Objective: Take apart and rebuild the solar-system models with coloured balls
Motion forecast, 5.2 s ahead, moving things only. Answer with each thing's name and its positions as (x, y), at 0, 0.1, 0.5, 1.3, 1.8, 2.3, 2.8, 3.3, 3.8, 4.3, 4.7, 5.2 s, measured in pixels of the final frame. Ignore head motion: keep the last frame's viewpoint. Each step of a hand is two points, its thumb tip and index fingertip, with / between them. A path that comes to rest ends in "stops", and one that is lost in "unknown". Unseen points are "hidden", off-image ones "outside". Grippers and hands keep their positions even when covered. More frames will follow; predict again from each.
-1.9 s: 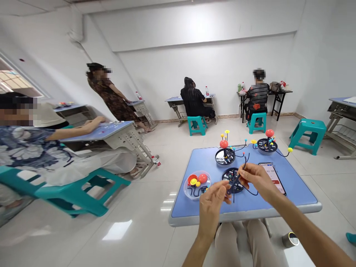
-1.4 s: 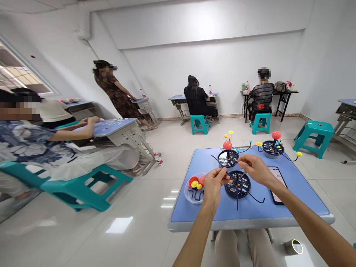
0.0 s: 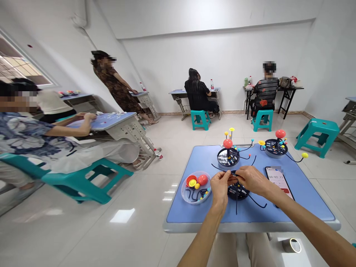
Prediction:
black curved rod with connector: (232, 174) (232, 174) (232, 179) (221, 172) stops
thin black bent rod: hidden hidden hidden hidden hidden hidden (204, 187) (214, 184) (222, 224) (244, 228) (250, 222) (245, 222)
small black ring connector: hidden hidden hidden hidden hidden hidden hidden hidden (191, 205) (223, 228) (226, 227) (227, 224)
left hand: (232, 169)/(231, 175) (232, 169)/(230, 176) (233, 172)/(230, 180) (188, 190)/(192, 192) (181, 199)/(189, 199) (181, 202)/(189, 205) (189, 196)/(189, 205) (196, 188)/(197, 190) (194, 209)/(197, 196) (225, 229)/(227, 220) (229, 234)/(229, 219) (230, 228)/(229, 217)
right hand: (240, 176)/(242, 184) (241, 177)/(244, 185) (241, 180)/(246, 185) (230, 181)/(230, 184) (200, 193)/(199, 199) (200, 184)/(199, 189) (204, 192)/(206, 190) (218, 186)/(216, 189) (225, 230)/(218, 225) (250, 226)/(240, 225) (248, 224)/(242, 221) (245, 224)/(239, 224)

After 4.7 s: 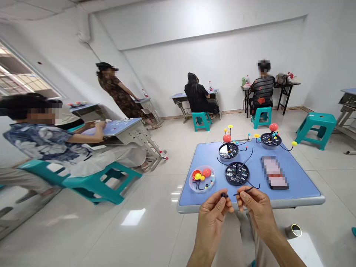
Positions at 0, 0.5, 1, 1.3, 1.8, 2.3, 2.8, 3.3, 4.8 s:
thin black bent rod: (243, 192) (239, 193) (239, 193) (239, 193) (238, 192) (238, 193) (241, 181) (240, 159) (240, 164)
small black ring connector: (225, 195) (225, 194) (226, 193) (227, 193) (227, 193) (227, 194) (233, 183) (235, 160) (236, 167)
left hand: (226, 198)/(227, 192) (227, 195)/(227, 191) (229, 195)/(229, 191) (229, 195)/(229, 190) (228, 194)/(225, 190) (228, 197)/(226, 193) (235, 184)/(235, 180) (236, 162)/(236, 159) (236, 169)/(238, 167)
right hand: (241, 192)/(237, 192) (238, 193)/(235, 195) (238, 192)/(235, 195) (239, 192)/(236, 195) (238, 190)/(235, 195) (237, 190)/(235, 197) (241, 177)/(240, 183) (239, 155)/(241, 159) (237, 165)/(239, 163)

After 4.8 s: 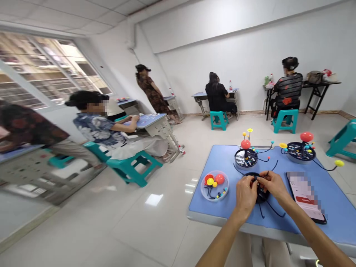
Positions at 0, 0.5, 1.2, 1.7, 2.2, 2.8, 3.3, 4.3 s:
red plastic half-sphere: (220, 179) (220, 179) (220, 179) (220, 179) (220, 179) (220, 179) (221, 180) (210, 180)
left hand: (255, 182)/(258, 180) (255, 182)/(259, 182) (192, 193)/(197, 188) (200, 190)/(206, 179) (201, 187)/(207, 181) (213, 181)/(220, 181) (216, 182)/(221, 180) (210, 184)/(212, 175)
right hand: (257, 177)/(259, 175) (268, 175)/(269, 173) (213, 189)/(212, 199) (217, 186)/(213, 188) (215, 183)/(214, 185) (224, 178)/(222, 179) (223, 175)/(222, 183) (221, 177)/(219, 179)

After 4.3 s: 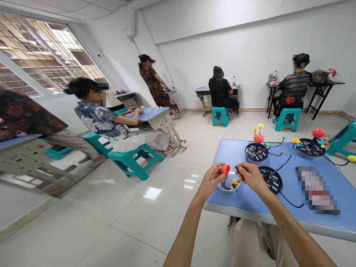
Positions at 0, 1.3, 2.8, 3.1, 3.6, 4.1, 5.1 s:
short black bent rod: (238, 171) (236, 169) (234, 168) (236, 173) (248, 185) (259, 191) (276, 196)
small black ring connector: hidden hidden (225, 167) (229, 176) (244, 187) (250, 189) (260, 199)
red plastic half-sphere: (225, 170) (224, 171) (231, 174) stops
left hand: (227, 173)/(227, 166) (226, 175)/(227, 168) (225, 167)/(228, 168) (229, 176)/(233, 174) (246, 190)/(248, 186) (254, 191)/(254, 188) (259, 199)/(260, 194)
right hand: (237, 168)/(234, 169) (237, 169)/(233, 173) (233, 162)/(234, 170) (234, 165)/(233, 171) (247, 182)/(242, 181) (262, 194)/(257, 197) (280, 194)/(273, 192)

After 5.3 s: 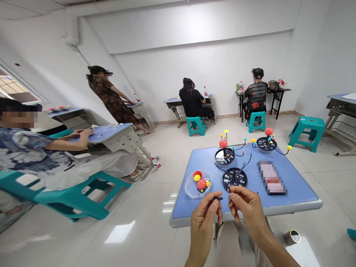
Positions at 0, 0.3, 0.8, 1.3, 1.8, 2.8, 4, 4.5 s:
short black bent rod: (230, 196) (230, 201) (227, 201) (237, 194) (237, 194) (241, 200) (234, 196) (243, 182)
small black ring connector: (219, 198) (225, 198) (223, 199) (225, 198) (227, 199) (229, 204) (227, 198) (235, 188)
left hand: (216, 199)/(220, 195) (225, 199)/(226, 197) (224, 198)/(227, 201) (225, 201)/(226, 193) (228, 202)/(230, 197) (228, 207)/(233, 202) (228, 199)/(230, 196) (233, 188)/(231, 178)
right hand: (230, 193)/(227, 193) (227, 199)/(228, 205) (228, 205)/(223, 202) (238, 194)/(234, 197) (237, 195)/(234, 200) (240, 200)/(236, 205) (238, 196)/(232, 200) (246, 178)/(243, 185)

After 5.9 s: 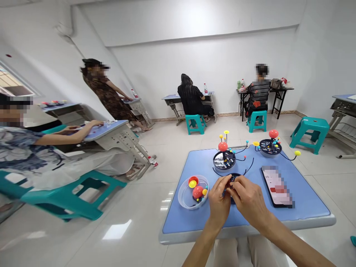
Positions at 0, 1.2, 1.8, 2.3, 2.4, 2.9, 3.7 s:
short black bent rod: (230, 185) (234, 175) (234, 176) hidden hidden hidden hidden
small black ring connector: (228, 187) (231, 177) (231, 176) hidden hidden hidden hidden
left hand: (228, 186)/(233, 177) (234, 177)/(234, 173) (233, 175)/(236, 174) (234, 176)/(236, 182) (234, 176)/(235, 179) (206, 192)/(211, 191) (187, 203)/(188, 207)
right hand: (232, 186)/(230, 191) (236, 175)/(236, 180) (237, 175)/(238, 182) (237, 176)/(238, 183) (237, 177)/(237, 183) (239, 178)/(238, 184) (203, 192)/(204, 200)

